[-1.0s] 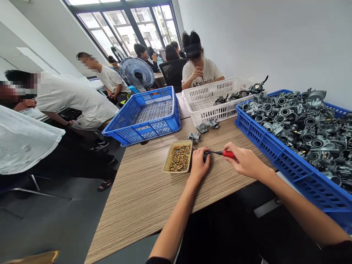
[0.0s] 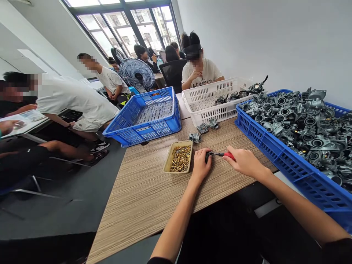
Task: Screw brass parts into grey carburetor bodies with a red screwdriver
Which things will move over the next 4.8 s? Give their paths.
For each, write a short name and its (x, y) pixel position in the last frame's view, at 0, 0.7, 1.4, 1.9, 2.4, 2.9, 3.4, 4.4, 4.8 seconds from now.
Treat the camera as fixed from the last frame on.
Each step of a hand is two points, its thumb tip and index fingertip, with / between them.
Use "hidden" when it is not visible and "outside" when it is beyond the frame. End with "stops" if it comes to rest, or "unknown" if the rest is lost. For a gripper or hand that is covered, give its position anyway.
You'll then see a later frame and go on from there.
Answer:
red-handled screwdriver: (224, 155) (232, 143) (226, 143) stops
grey carburetor body: (207, 156) (208, 153) (210, 153) (212, 154) (215, 155) (215, 156) (216, 156) (225, 163) (223, 163)
left hand: (209, 155)/(211, 151) (210, 154)/(209, 149) (211, 155)/(206, 144) (213, 156)/(210, 146) (216, 159)/(213, 148) (216, 160)/(214, 147) (216, 160)/(215, 148) (226, 169)/(225, 149) (226, 172)/(224, 154)
right hand: (225, 156)/(230, 156) (234, 145)/(238, 145) (227, 148)/(227, 144) (219, 155)/(216, 152) (223, 155)/(218, 153) (223, 154)/(219, 153) (224, 153)/(221, 153) (231, 147)/(227, 150) (229, 147)/(226, 150)

